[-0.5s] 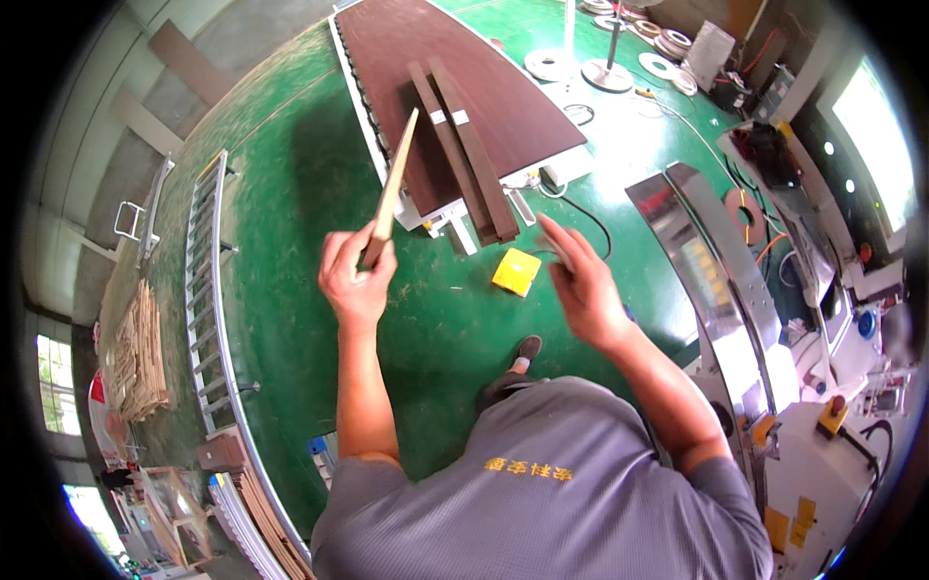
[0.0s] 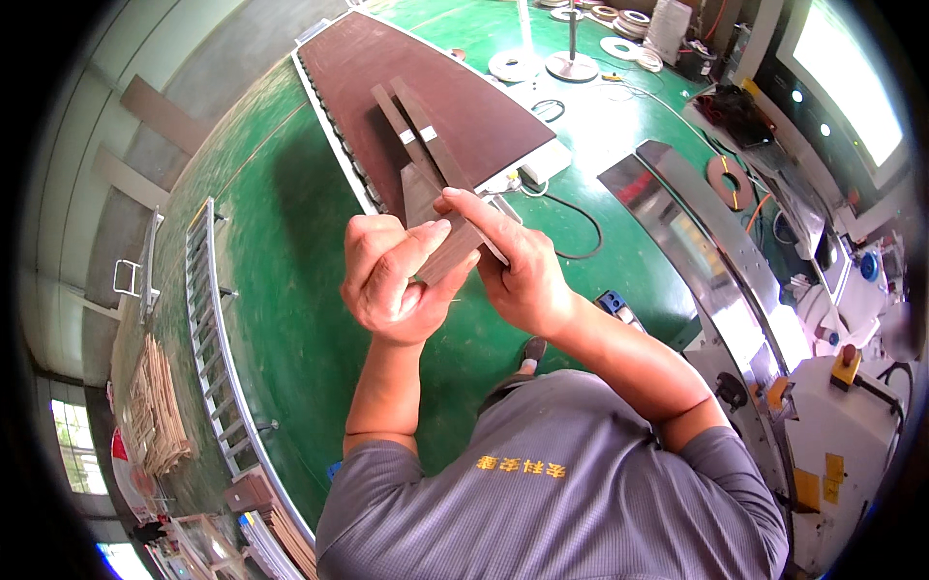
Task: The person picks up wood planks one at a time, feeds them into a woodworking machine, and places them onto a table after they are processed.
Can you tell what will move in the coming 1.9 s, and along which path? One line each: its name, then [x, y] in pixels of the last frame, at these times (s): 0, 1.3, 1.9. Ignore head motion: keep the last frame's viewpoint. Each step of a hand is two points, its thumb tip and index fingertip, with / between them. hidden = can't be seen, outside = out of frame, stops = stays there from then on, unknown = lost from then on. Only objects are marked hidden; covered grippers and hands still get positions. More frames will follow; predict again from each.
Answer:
long brown wood plank: [431, 225] [666, 332] [704, 426]
left hand: [477, 246]/[441, 226] [650, 272]/[652, 285] [718, 409]/[734, 370]
right hand: [481, 252]/[450, 193] [692, 481]/[727, 477] [619, 488]/[660, 487]

